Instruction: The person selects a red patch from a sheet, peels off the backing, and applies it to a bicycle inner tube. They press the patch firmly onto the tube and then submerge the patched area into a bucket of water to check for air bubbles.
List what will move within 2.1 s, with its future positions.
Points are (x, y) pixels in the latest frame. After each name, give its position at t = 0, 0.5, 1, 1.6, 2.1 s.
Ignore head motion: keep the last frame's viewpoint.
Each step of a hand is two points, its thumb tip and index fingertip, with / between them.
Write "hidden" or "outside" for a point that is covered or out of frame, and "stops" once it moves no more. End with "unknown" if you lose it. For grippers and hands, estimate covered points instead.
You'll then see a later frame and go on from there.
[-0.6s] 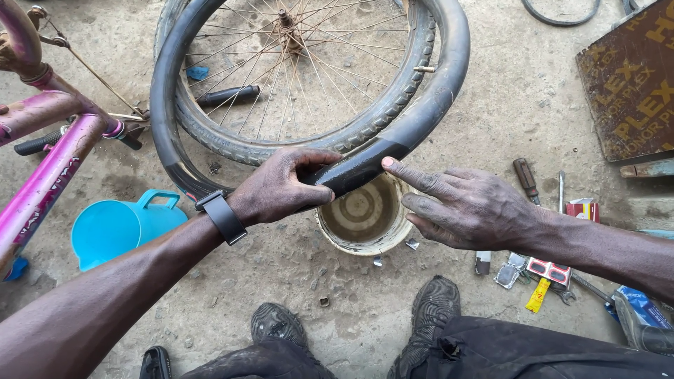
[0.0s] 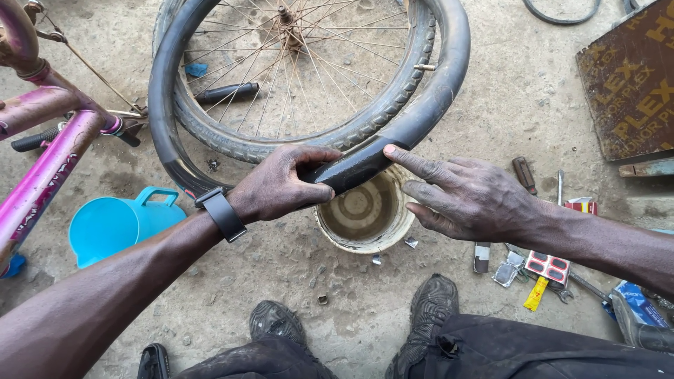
left hand: (326, 196)/(346, 166) (325, 197)/(344, 167) (325, 198)/(345, 167) (327, 198)/(346, 169) (345, 195)/(351, 171)
right hand: (416, 198)/(410, 187) (425, 183)/(424, 181) (418, 197)/(423, 196) (418, 198)/(420, 194) (415, 206)/(418, 202)

